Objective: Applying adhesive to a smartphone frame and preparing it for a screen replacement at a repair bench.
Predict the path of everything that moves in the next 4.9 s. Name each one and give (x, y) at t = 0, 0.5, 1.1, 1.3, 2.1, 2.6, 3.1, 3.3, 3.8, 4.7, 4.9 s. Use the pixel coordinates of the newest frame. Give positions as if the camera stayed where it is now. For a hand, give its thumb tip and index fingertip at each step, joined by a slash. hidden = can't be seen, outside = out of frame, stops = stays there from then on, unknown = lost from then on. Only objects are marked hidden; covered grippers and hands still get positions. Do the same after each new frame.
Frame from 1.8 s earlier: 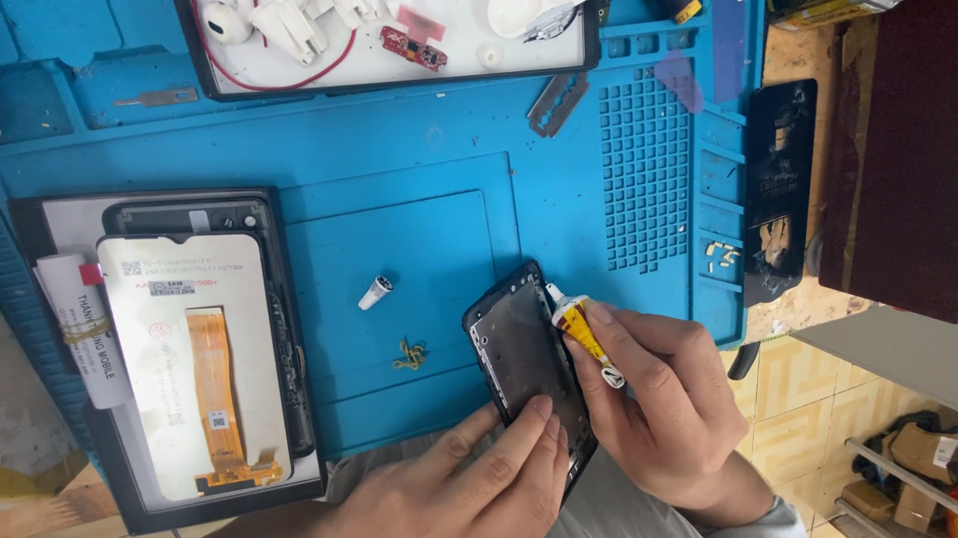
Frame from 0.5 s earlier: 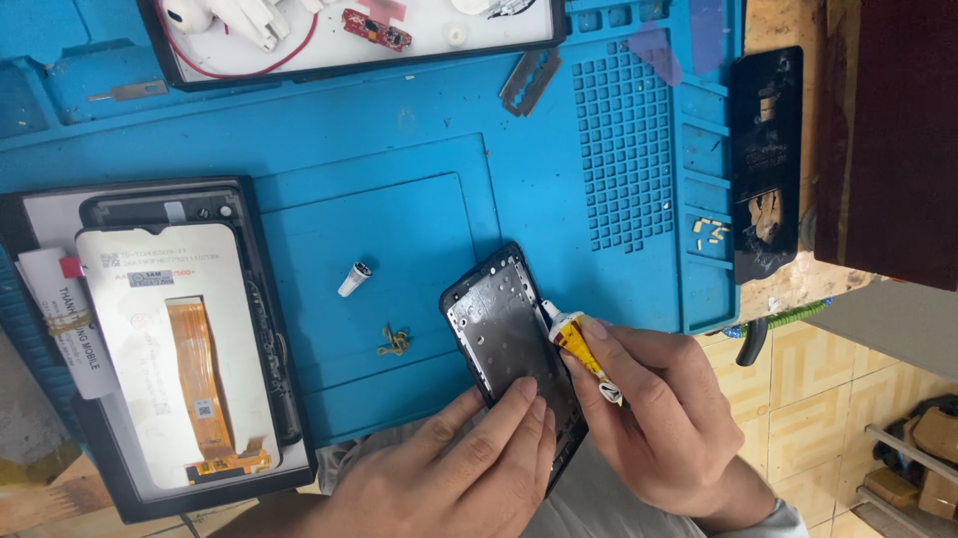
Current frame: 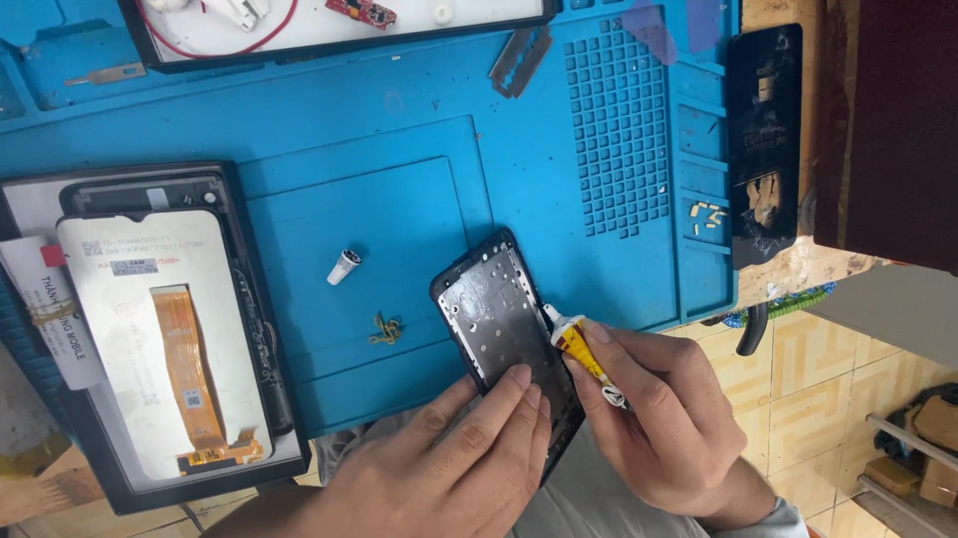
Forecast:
black phone frame with metal plate: (506, 347) (507, 353) (520, 377) (523, 386) (524, 389) (542, 408) (544, 426) (534, 417) (531, 446) hidden hidden
yellow glue tube: (579, 350) (586, 369) (599, 392) (600, 395) (611, 416) (622, 440) (626, 448) (625, 448) (653, 451) (601, 228) (620, 217)
left hand: (538, 477)/(551, 414) (530, 479)/(552, 422) (535, 481)/(551, 426) (534, 472)/(549, 424) (537, 461)/(551, 420) (541, 462)/(553, 419) (541, 459)/(554, 418) (534, 454)/(555, 418) (535, 446)/(547, 415) (468, 422)/(515, 395) (468, 435)/(517, 404)
right hand: (576, 366)/(597, 334) (581, 382)/(604, 354) (588, 398)/(611, 372) (587, 405)/(612, 378) (598, 428)/(624, 400) (609, 446)/(631, 417) (611, 453)/(634, 428) (608, 457)/(633, 431) (630, 448)/(653, 425) (603, 229)/(613, 191) (706, 124)/(759, 9)

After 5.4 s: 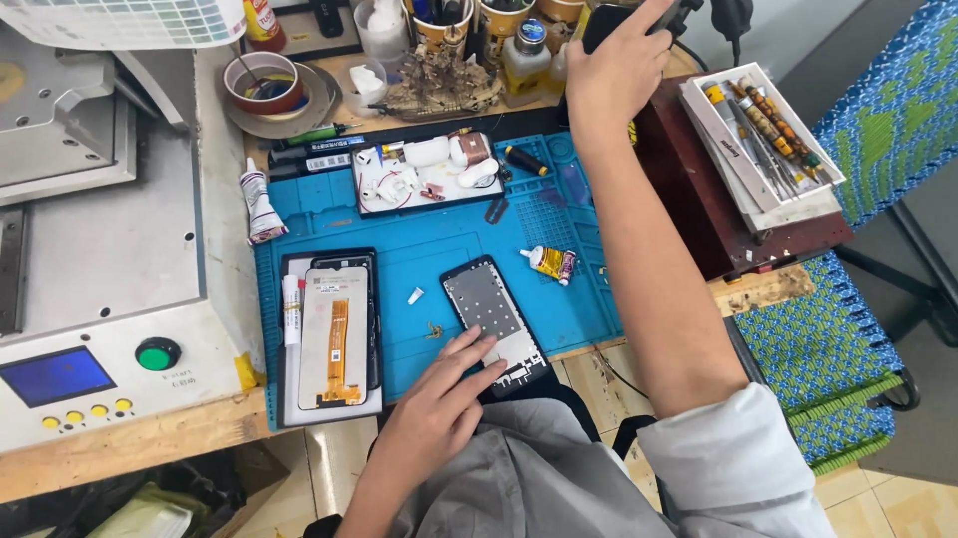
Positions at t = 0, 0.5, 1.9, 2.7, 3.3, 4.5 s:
black smartphone: (617, 33) (523, 104) (448, 248) (456, 252) (491, 272) (480, 271)
left hand: (476, 390)/(507, 365) (443, 299)/(374, 176) (474, 335)/(391, 241) (480, 340)/(397, 245) (500, 357)/(438, 272) (498, 359)/(419, 267)
right hand: (579, 37)/outside (503, 30)/outside (477, 294)/(477, 188) (483, 305)/(482, 195) (464, 237)/(496, 195) (510, 272)/(506, 173)

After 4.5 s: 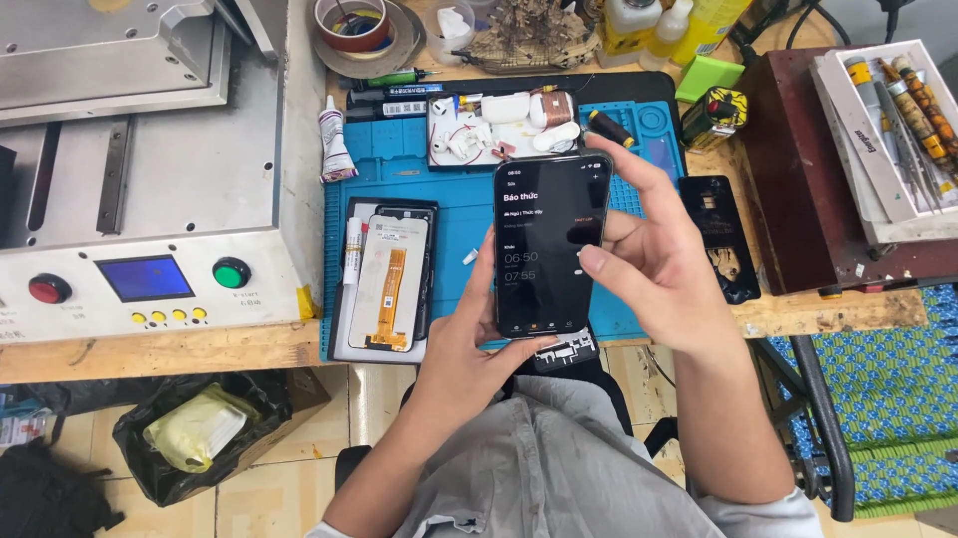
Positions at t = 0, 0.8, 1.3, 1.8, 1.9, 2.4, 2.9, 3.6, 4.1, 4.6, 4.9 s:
right hand: (583, 251)/(597, 141) (570, 276)/(597, 138) (550, 252)/(591, 151) (571, 228)/(599, 160) (574, 225)/(600, 162) (578, 221)/(596, 165) (580, 216)/(600, 162) (582, 219)/(600, 166) (584, 211)/(596, 169) (583, 263)/(584, 149) (581, 281)/(594, 145)

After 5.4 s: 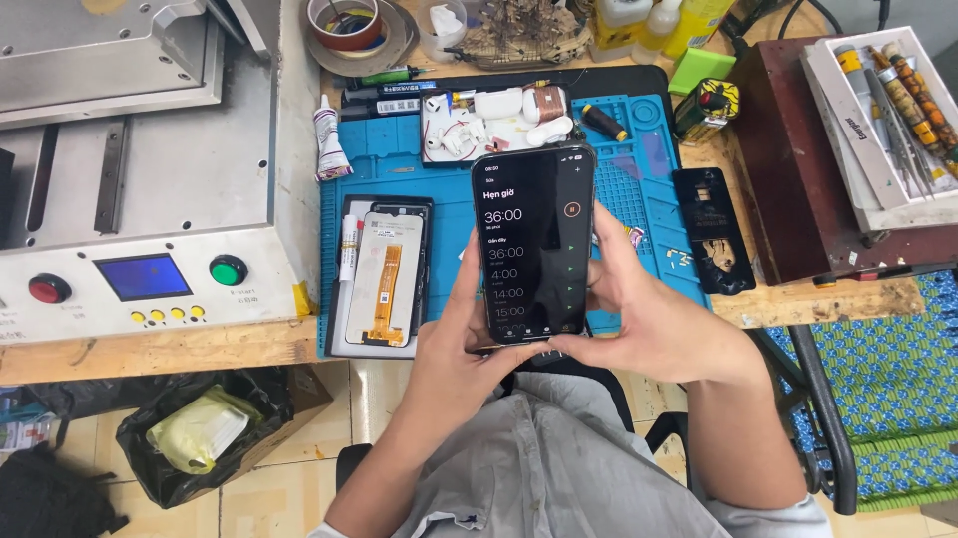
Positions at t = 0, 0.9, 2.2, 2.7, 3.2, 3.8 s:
black phone frame with metal plate: (567, 342) (567, 342) (567, 342) (567, 342) (567, 342) (552, 242)
black smartphone: (534, 244) (552, 225) (708, 9) (660, 66) hidden hidden
left hand: (544, 345)/(469, 232) (546, 334)/(504, 235) (521, 309)/(515, 272) (517, 301)/(518, 275) (514, 289)/(507, 254) (552, 272)/(498, 186)
right hand: (552, 342)/(563, 186) (519, 287)/(584, 178) (665, 37)/outside (658, 26)/(696, 1) (665, 88)/(670, 81) (600, 237)/(620, 212)

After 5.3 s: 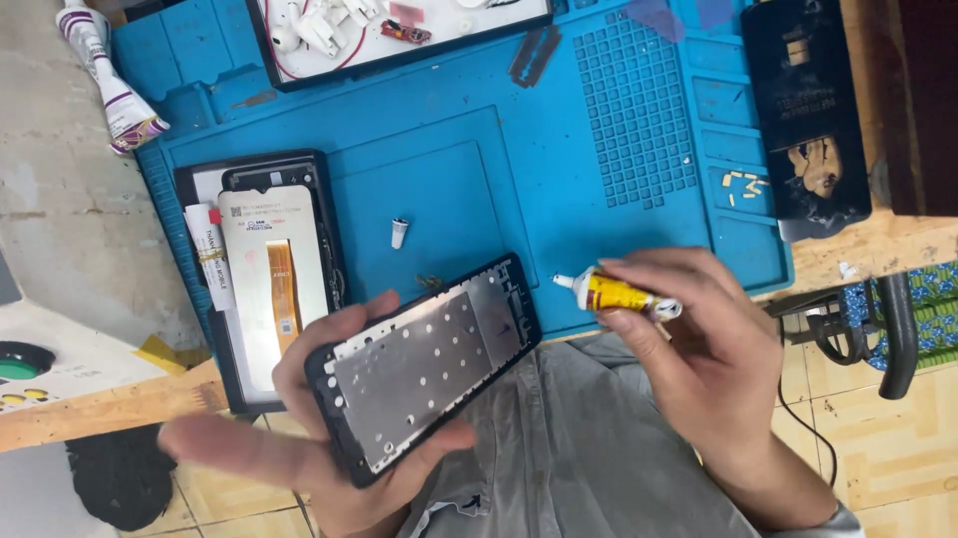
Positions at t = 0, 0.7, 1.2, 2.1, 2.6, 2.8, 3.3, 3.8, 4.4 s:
black phone frame with metal plate: (424, 368) (460, 436) (468, 439) (469, 419) (470, 414) (479, 421) (483, 412) stops
yellow glue tube: (620, 296) (580, 298) (578, 303) (574, 303) (573, 308) (576, 314) (574, 317) (579, 322) (586, 330)
left hand: (469, 422)/(182, 424) (387, 415)/(424, 392) (396, 436)/(427, 400) (418, 438)/(426, 390) (513, 470)/(434, 381) (419, 417)/(442, 378) (526, 490)/(407, 400) (530, 483)/(409, 409) (530, 505)/(415, 404)
right hand: (607, 313)/(611, 269) (566, 303)/(580, 259) (564, 303)/(577, 261) (562, 305)/(570, 268) (562, 313)/(574, 283) (562, 319)/(576, 289) (555, 320)/(574, 295) (561, 326)/(577, 299) (570, 337)/(590, 309)

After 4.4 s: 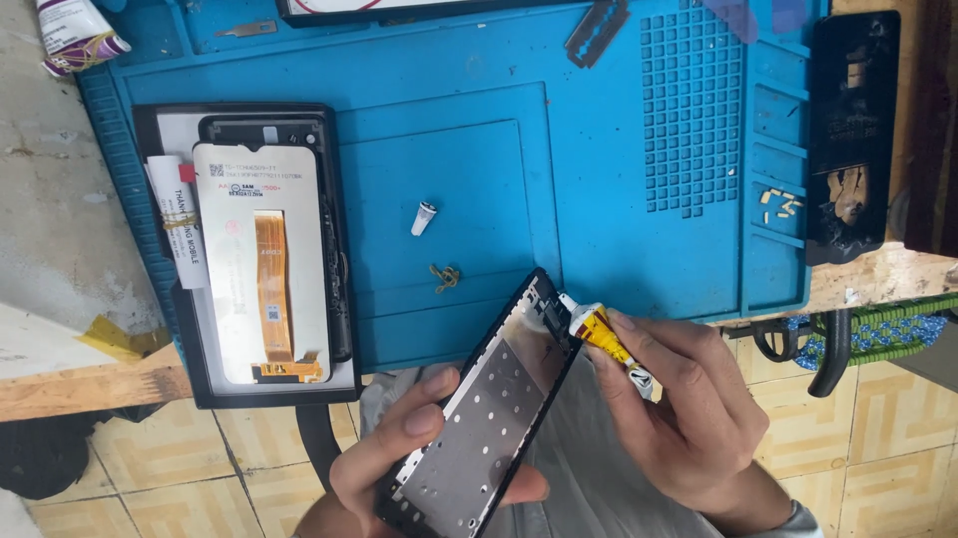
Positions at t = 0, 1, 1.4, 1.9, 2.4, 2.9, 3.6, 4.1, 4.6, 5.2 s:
black phone frame with metal plate: (479, 409) (493, 418) (508, 427) (529, 445) (553, 461) (516, 399) (578, 449) (538, 389) (530, 361) (527, 359)
yellow glue tube: (605, 339) (622, 360) (631, 368) (634, 379) (631, 387) (657, 487) (665, 475) (732, 320) (598, 283) (589, 281)
left hand: (535, 517)/(423, 412) (546, 537)/(441, 426) (562, 533)/(462, 460) outside/(506, 535) (598, 491)/outside (517, 468)/(466, 447) outside/(366, 423) (408, 356)/(470, 260) (422, 401)/(471, 291) (457, 407)/(477, 291)
right hand: (595, 350)/(623, 324) (605, 369)/(641, 344) (616, 380)/(647, 352) (618, 388)/(649, 361) (622, 398)/(645, 374) (694, 483)/(633, 476) (695, 476)/(623, 458) (711, 343)/(710, 296) (593, 296)/(616, 258) (584, 290)/(605, 256)

